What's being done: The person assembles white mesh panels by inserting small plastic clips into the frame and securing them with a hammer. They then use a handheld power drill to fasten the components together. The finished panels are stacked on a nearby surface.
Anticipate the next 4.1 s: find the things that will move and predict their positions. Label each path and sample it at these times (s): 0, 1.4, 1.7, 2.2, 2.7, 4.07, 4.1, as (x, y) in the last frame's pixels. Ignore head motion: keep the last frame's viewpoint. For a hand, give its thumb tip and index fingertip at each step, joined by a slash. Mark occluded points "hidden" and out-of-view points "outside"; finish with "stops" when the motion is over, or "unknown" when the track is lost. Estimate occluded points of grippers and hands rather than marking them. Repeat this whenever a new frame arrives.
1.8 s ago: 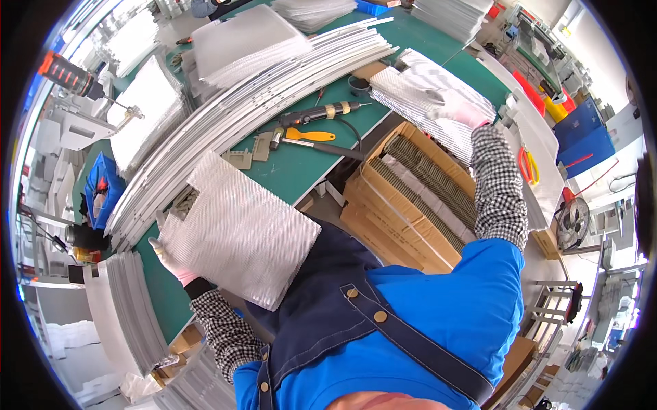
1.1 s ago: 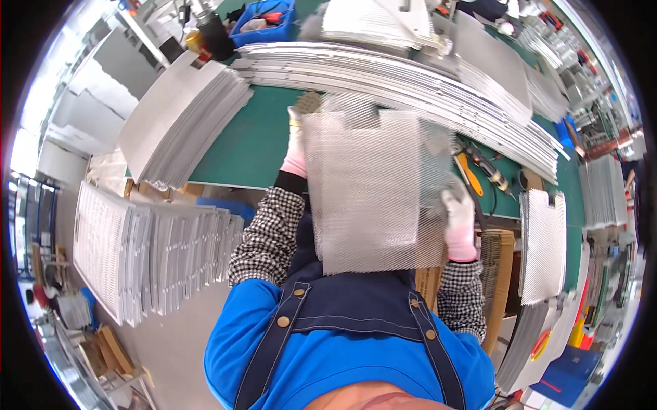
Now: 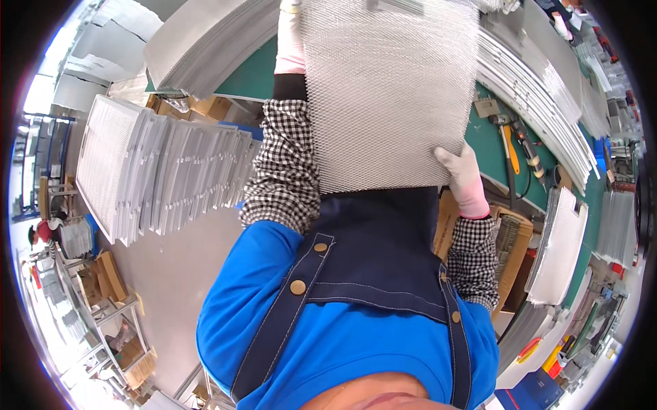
notched white mesh panel: (388, 97) (415, 146) (416, 152) (417, 155) (419, 156) (412, 153) (413, 152)
beige plastic clip: hidden (472, 76) (452, 84) (441, 91) (443, 92) (435, 106) (436, 104)
left hand: outside (389, 64)/(419, 75) (377, 67)/(420, 81) (413, 92)/(411, 62) (416, 105)/(411, 85) (415, 115)/(422, 97) (413, 112)/(421, 92)
right hand: (437, 147)/(439, 124) (483, 88)/(478, 72) (469, 93)/(461, 83) (459, 97)/(448, 82) (464, 96)/(455, 93) (460, 113)/(456, 107) (460, 112)/(455, 106)

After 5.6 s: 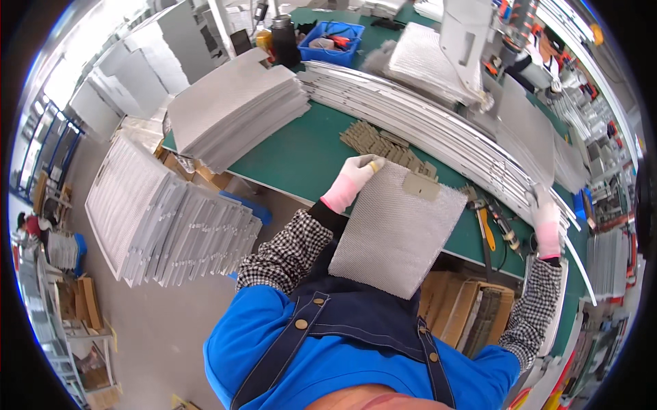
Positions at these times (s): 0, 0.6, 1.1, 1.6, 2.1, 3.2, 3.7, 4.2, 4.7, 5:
notched white mesh panel: (395, 228) (411, 240) (412, 244) (411, 246) (410, 250) (443, 234) (518, 184) (515, 191) (502, 183) (500, 184)
beige plastic clip: (421, 187) (428, 203) (435, 221) (431, 220) (420, 221) (468, 185) (581, 159) (576, 167) (569, 151) (569, 160)
aluminium frame strip: (554, 220) (390, 173) (409, 191) (428, 204) (427, 210) (475, 171) (590, 150) (586, 158) (578, 138) (579, 148)
left hand: (384, 160)/(383, 161) (403, 186)/(401, 186) (415, 201)/(412, 179) (386, 194)/(386, 168) (396, 211)/(395, 195) (422, 150)/(420, 137) (552, 115)/(543, 101) (429, 191)/(430, 182) (414, 185)/(415, 181) (413, 181)/(417, 161)
right hand: (529, 195)/(533, 187) (426, 191)/(428, 180) (431, 213)/(432, 203) (472, 239)/(479, 235) (467, 241)/(468, 231) (468, 273)/(467, 263) (526, 248)/(525, 230) (531, 254)/(526, 238) (525, 251)/(521, 236) (517, 249)/(513, 235)

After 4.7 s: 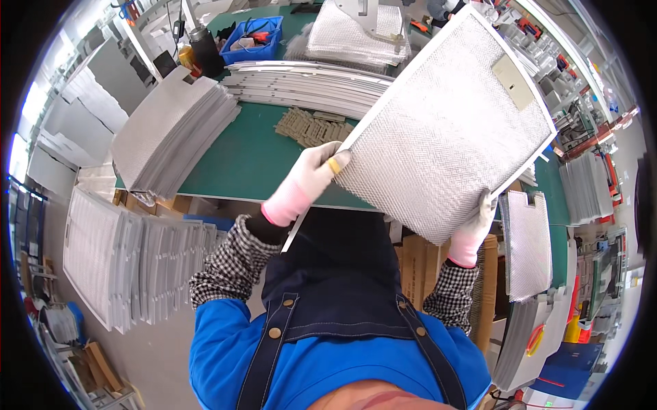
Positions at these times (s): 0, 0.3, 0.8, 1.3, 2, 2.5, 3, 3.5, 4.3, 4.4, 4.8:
notched white mesh panel: (447, 131) (444, 132) (444, 134) (437, 121) (325, 230) (316, 237) (318, 244) (337, 245) (369, 136) (369, 143) (365, 212)
beige plastic clip: (512, 82) (514, 91) (517, 83) (505, 53) (253, 232) (239, 244) (240, 258) (273, 237) (350, 188) (357, 190) (375, 265)
aluminium frame strip: (518, 67) (522, 76) (527, 72) (519, 45) (237, 237) (228, 250) (229, 266) (237, 186) (350, 192) (354, 194) (381, 269)
left hand: (350, 156)/(353, 153) (348, 153)/(347, 132) (346, 156)/(352, 145) (349, 168)/(331, 125) (295, 169)/(304, 154) (302, 192)/(301, 180) (322, 199)/(320, 193) (385, 209)/(416, 167) (259, 94)/(264, 105) (277, 101)/(279, 114) (280, 166)/(271, 152)
right hand: (491, 193)/(484, 180) (482, 193)/(475, 180) (490, 195)/(480, 180) (487, 186)/(496, 169) (369, 189)/(364, 181) (347, 192)/(342, 185) (354, 193)/(359, 196) (399, 214)/(401, 211) (470, 148)/(469, 146) (464, 142)/(462, 148) (413, 153)/(409, 148)

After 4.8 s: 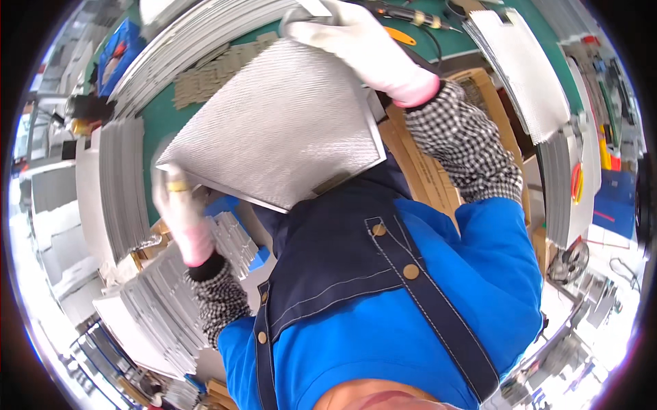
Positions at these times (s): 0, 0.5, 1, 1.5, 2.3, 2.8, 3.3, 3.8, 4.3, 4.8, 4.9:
notched white mesh panel: (282, 128) (270, 149) (298, 124) (300, 130) (310, 127) (280, 134) (288, 142) (158, 95) (147, 120) (147, 126) (146, 127)
beige plastic clip: (334, 181) (338, 178) (345, 176) (339, 181) (342, 175) (311, 190) (315, 193) (203, 180) (115, 172) stops
aluminium frame strip: (344, 182) (347, 177) (351, 180) (347, 183) (351, 177) (313, 195) (317, 196) (66, 197) (104, 180) stops
black-handled hammer: hidden hidden hidden hidden hidden hidden hidden (364, 19) (248, 42) (84, 38) hidden
left hand: (166, 157)/(158, 148) (169, 85)/(163, 81) (203, 112)/(196, 105) (199, 122)/(191, 113) (209, 157)/(196, 140) (196, 131)/(182, 117) (202, 131)/(211, 124) (171, 10)/outside (229, 24)/(183, 19) (222, 27)/(191, 30) (222, 26)/(192, 30)
right hand: (283, 25)/(280, 23) (207, 88)/(218, 70) (312, 63)/(287, 44) (224, 109)/(221, 94) (267, 117)/(226, 119) (245, 99)/(215, 93) (245, 128)/(219, 105) (354, 17)/(358, 14) (283, 1)/(276, 17) outside outside

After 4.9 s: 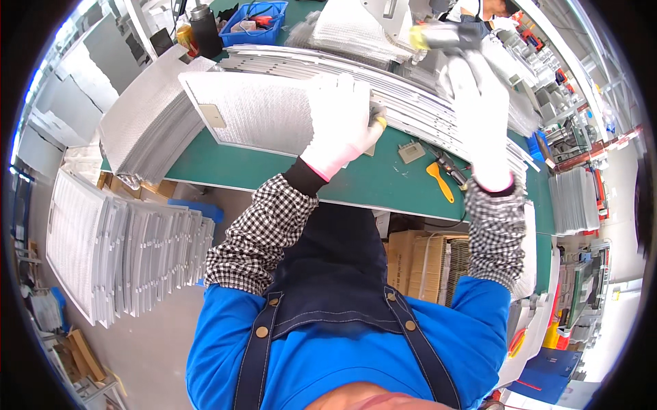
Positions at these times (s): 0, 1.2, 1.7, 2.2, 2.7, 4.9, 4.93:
notched white mesh panel: (272, 115) (292, 113) (287, 112) (291, 109) (281, 115) (331, 214) (330, 214)
beige plastic clip: (212, 116) (235, 100) (232, 101) (235, 96) (231, 104) hidden hidden
aluminium frame strip: (199, 110) (223, 93) (220, 95) (225, 90) (219, 97) (323, 233) (322, 233)
black-handled hammer: (457, 56) (418, 182) stops
orange and black power drill with metal guide: hidden (478, 23) (465, 16) (460, 14) hidden (412, 50) (408, 54)
left hand: (379, 113)/(366, 97) (395, 122)/(390, 104) (389, 123)/(388, 104) (386, 140)/(387, 123) (377, 154)/(364, 116) (339, 190)/(343, 175) (341, 194)/(344, 178)

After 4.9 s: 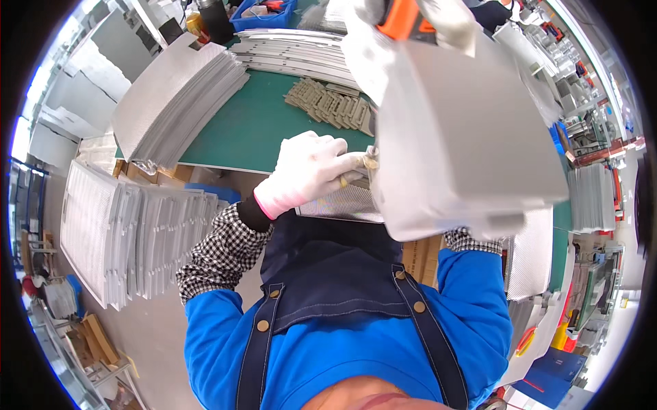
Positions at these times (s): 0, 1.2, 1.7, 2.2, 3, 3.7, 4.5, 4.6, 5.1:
notched white mesh panel: (344, 197) (234, 93) (80, 237) (83, 230) (83, 230) (83, 230) (91, 195) (76, 227) (302, 195)
beige plastic clip: hidden (182, 23) (45, 229) (49, 224) (58, 214) (58, 214) (68, 177) (50, 192) (378, 195)
aluminium frame strip: (334, 216) (178, 11) (40, 227) (45, 223) (56, 215) (56, 215) (66, 175) (48, 189) (392, 191)
black-handled hammer: (436, 166) (436, 166) (436, 166) (436, 166) (436, 166) (436, 166) (436, 166) (436, 166) (435, 151)
left hand: (352, 176)/(356, 160) (140, 120)/(154, 117) (59, 290)/(61, 290) (48, 158)/(39, 160) (226, 40)/(217, 27) (138, 92)/(128, 69) (77, 266)/(73, 257) (63, 294)/(53, 278) (259, 142)/(270, 131)
right hand: (351, 33)/(351, 18) (486, 69)/(498, 74) (504, 70)/(514, 67) (524, 79)/(530, 80) (509, 78)/(520, 81) (505, 63)/(509, 54) (462, 148)/(463, 140) (449, 150)/(450, 140) (436, 157)/(437, 146)

